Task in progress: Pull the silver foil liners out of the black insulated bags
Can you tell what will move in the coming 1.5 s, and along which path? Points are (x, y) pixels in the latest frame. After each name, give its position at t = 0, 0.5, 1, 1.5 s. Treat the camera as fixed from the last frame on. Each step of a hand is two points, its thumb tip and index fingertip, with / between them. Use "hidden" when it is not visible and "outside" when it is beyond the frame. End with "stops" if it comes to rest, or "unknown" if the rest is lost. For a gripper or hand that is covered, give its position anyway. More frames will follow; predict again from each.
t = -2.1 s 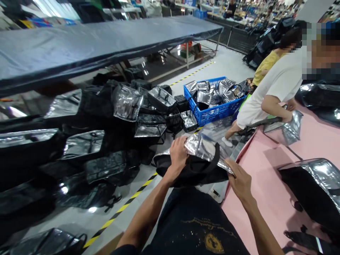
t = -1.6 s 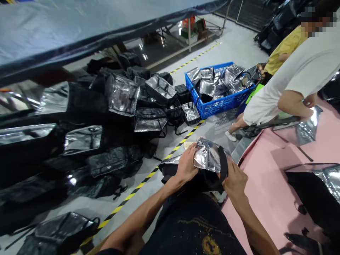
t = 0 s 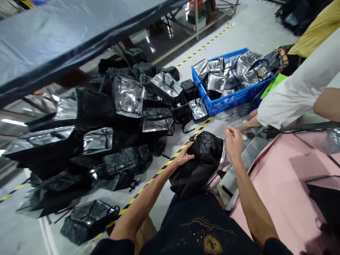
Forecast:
black insulated bag with silver foil lining: (199, 164) (200, 158) (197, 163) (210, 147)
right hand: (224, 133)/(224, 131) (223, 151)/(222, 147) (215, 148)/(211, 151) (233, 140)/(239, 138)

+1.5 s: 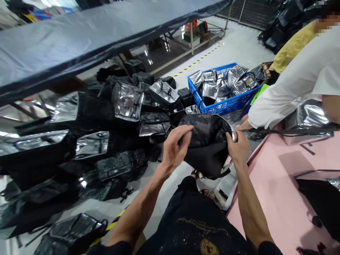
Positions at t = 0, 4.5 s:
black insulated bag with silver foil lining: (206, 143) (249, 194)
left hand: (189, 136)/(190, 128) (229, 197)/(225, 195)

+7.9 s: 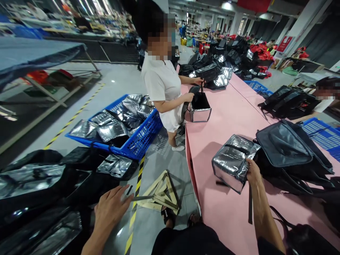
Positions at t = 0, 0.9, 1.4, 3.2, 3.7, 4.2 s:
black insulated bag with silver foil lining: (235, 162) (222, 211) (200, 215) (140, 196) (137, 191) (121, 200)
left hand: (129, 193)/(127, 186) (191, 203)/(191, 186) (164, 212)/(169, 188) (106, 200)/(107, 204) (100, 207)/(103, 210) (119, 193)/(78, 188)
right hand: (245, 158)/(247, 160) (214, 181)/(213, 173) (186, 186)/(181, 178) (112, 182)/(126, 181) (152, 167)/(156, 150) (158, 180)/(160, 167)

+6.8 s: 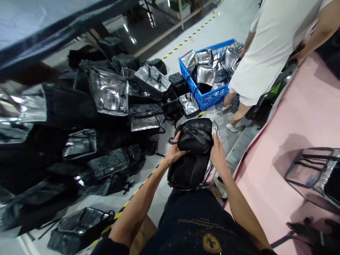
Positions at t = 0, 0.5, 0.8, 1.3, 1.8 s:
black insulated bag with silver foil lining: (193, 154) (192, 150) (193, 155) (204, 147) (203, 159)
left hand: (190, 151)/(180, 130) (191, 156)/(181, 131) (181, 145)/(182, 140) (186, 155)/(184, 140) (186, 138)/(188, 137)
right hand: (213, 147)/(214, 133) (206, 132)/(205, 133) (212, 138)/(209, 140) (229, 134)/(229, 129) (217, 135)/(219, 143)

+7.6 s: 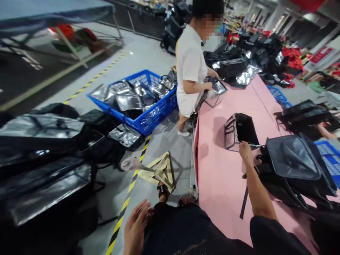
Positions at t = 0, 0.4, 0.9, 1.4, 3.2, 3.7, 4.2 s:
black insulated bag with silver foil lining: (242, 132) (241, 136) (231, 191) (217, 204) (149, 172) (153, 164) (137, 170)
left hand: (148, 206)/(145, 202) (159, 200)/(156, 197) (178, 191)/(175, 188) unknown
right hand: (243, 144)/(245, 141) (231, 148)/(236, 144) (244, 176)/(246, 170) (202, 168)/(198, 163) (129, 149)/(138, 153) (173, 150)/(178, 137) (172, 157)/(175, 147)

